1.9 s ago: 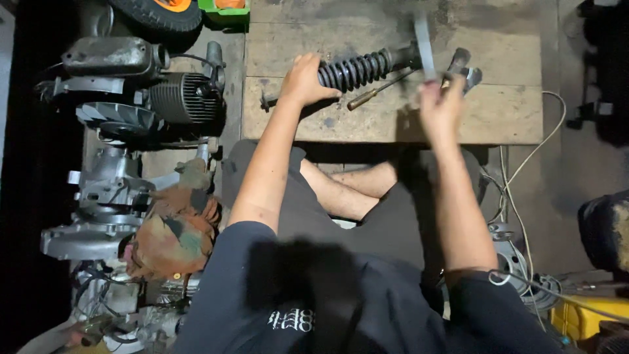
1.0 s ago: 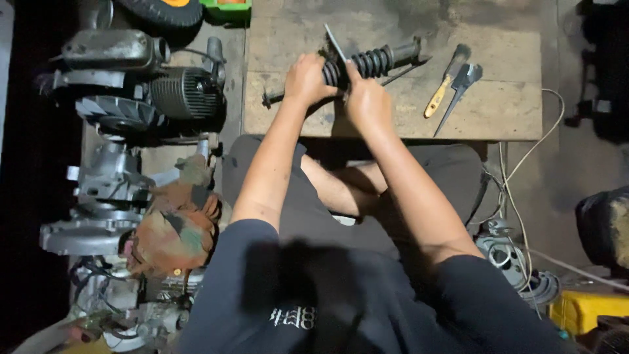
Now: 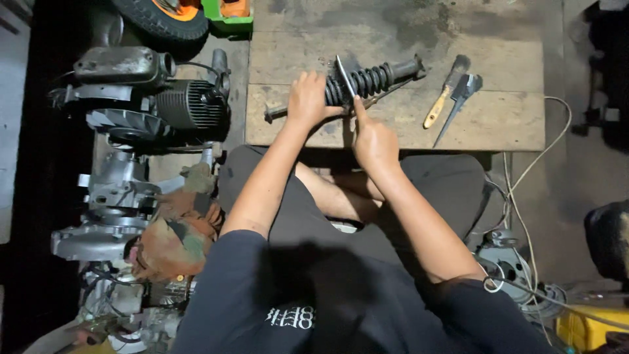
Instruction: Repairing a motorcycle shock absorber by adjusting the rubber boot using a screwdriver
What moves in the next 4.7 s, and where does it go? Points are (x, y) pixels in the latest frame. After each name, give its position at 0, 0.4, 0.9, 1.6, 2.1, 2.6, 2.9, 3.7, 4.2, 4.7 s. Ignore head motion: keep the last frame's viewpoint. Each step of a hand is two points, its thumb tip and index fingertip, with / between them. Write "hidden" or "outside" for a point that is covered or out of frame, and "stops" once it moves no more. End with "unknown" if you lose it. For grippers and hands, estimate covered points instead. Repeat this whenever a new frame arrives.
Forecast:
coil-spring shock absorber: (346, 88) (346, 90) (345, 87) (346, 73) (345, 72) (343, 79) stops
red-handled wire brush: (354, 96) (354, 99) (357, 95) (351, 77) (347, 79) (353, 92) (348, 78) (352, 98) (351, 93) (346, 83)
left hand: (340, 113)/(323, 83) (339, 112)/(321, 88) (339, 110)/(320, 88) (335, 97)/(320, 64) (340, 98)/(314, 50) (340, 101)/(319, 79) (341, 102)/(320, 78) (341, 99)/(319, 80) (337, 100)/(321, 76) (337, 104)/(321, 77)
right hand: (359, 127)/(358, 100) (358, 131)/(358, 102) (361, 126)/(361, 99) (358, 107)/(354, 73) (359, 114)/(351, 80) (354, 123)/(354, 98) (351, 107)/(351, 80) (365, 133)/(356, 96) (367, 127)/(356, 92) (353, 109)/(349, 84)

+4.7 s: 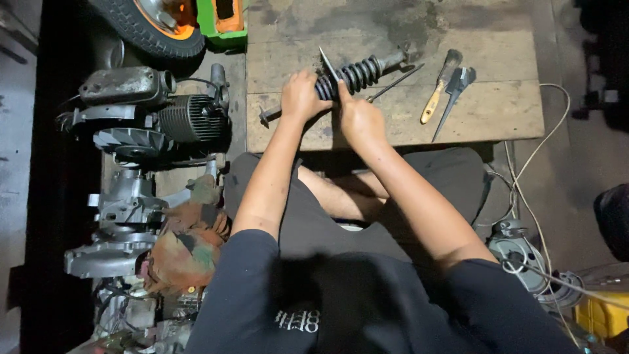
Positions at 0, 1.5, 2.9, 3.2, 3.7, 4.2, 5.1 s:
red-handled wire brush: (339, 84) (363, 103) (351, 100) (342, 83) (347, 94) (351, 103) (343, 89)
left hand: (332, 106)/(315, 81) (337, 109)/(314, 67) (336, 101)/(317, 77) (334, 104)/(316, 77) (335, 102)/(317, 76) (335, 102)/(315, 75) (334, 106)/(315, 84)
right hand: (348, 109)/(342, 85) (366, 121)/(370, 102) (369, 135)/(357, 99) (354, 111)/(345, 81) (361, 125)/(351, 92) (366, 137)/(353, 102) (354, 119)/(346, 92)

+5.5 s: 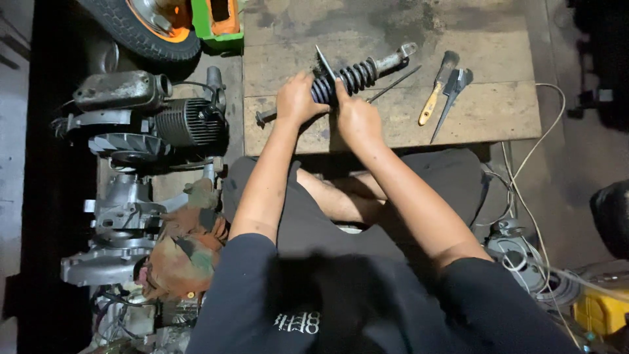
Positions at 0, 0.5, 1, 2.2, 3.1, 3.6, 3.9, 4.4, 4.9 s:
red-handled wire brush: (336, 83) (335, 79) (341, 86) (363, 100) (352, 119) (359, 97) (340, 72) (420, 88) (436, 93)
right hand: (339, 107)/(340, 84) (346, 107)/(340, 83) (347, 117)/(344, 90) (377, 120)/(378, 95) (374, 147)/(363, 119) (373, 123)/(373, 100) (343, 99)/(341, 75) (415, 112)/(428, 100) (358, 111)/(379, 93)

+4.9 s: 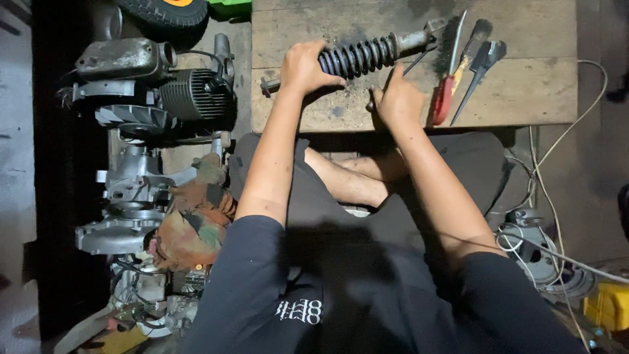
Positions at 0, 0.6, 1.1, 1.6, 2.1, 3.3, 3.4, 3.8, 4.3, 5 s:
amber-handled screwdriver: (405, 71) (398, 118) (361, 98) (352, 88) (359, 91) (359, 91) (359, 90) (356, 82) (358, 92) (363, 120)
left hand: (346, 83)/(329, 48) (345, 75)/(326, 42) (349, 69)/(332, 37) (348, 74)/(332, 39) stops
right hand: (373, 87)/(398, 68) (392, 135)/(389, 128) (372, 124)/(370, 100) (362, 105)/(359, 80) (368, 111)/(365, 93) (370, 114)/(366, 95) (369, 109)/(365, 92) (360, 103)/(361, 83) (361, 111)/(362, 93) (378, 130)/(365, 120)

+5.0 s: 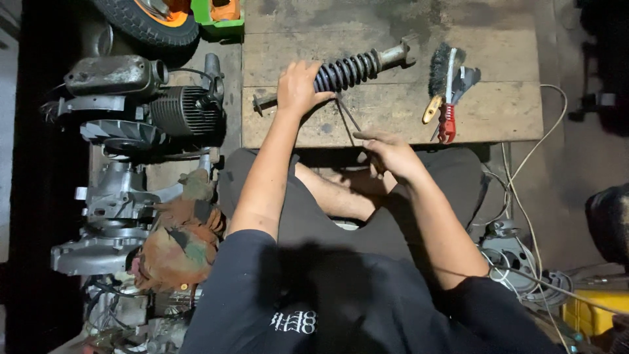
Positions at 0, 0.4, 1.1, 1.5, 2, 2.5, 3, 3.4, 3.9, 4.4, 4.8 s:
amber-handled screwdriver: (358, 130) (386, 97) (377, 117) (367, 118) (359, 113) (355, 117) (355, 117) (353, 117) (358, 107) (358, 111) (354, 130)
right hand: (366, 143)/(353, 135) (376, 105)/(370, 100) (353, 92)/(341, 81) (342, 87)/(337, 78) (336, 85)/(339, 84) (335, 83)/(339, 89) (336, 87)/(340, 92) (333, 83)/(338, 95) (340, 87)/(344, 89) (339, 94)/(348, 96) (335, 92)/(343, 98)

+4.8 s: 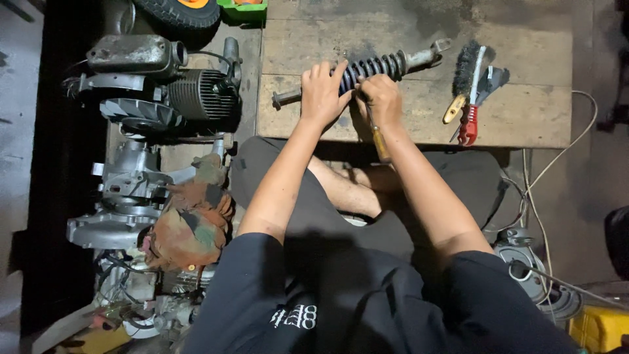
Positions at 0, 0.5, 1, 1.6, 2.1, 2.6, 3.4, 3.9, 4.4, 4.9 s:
coil-spring shock absorber: (360, 74) (361, 77) (360, 78) (361, 86) (361, 90) (362, 91) (364, 95) stops
amber-handled screwdriver: (372, 124) (378, 117) (385, 122) (379, 133) (379, 131) (376, 137) (386, 133) (378, 141) (373, 152) (380, 144)
left hand: (352, 88)/(344, 61) (349, 95)/(345, 67) (354, 99)/(342, 66) (354, 105)/(347, 74) (350, 110)/(348, 81) (351, 113)/(349, 84) (354, 119)/(346, 86) stops
right hand: (356, 84)/(364, 91) (359, 88)/(363, 88) (362, 93)/(361, 91) (362, 106)/(362, 103) (360, 101)/(357, 99) (360, 109)/(363, 107) (364, 109)/(363, 104) (361, 113)/(359, 108) (360, 115)/(360, 121) (359, 113)/(359, 111)

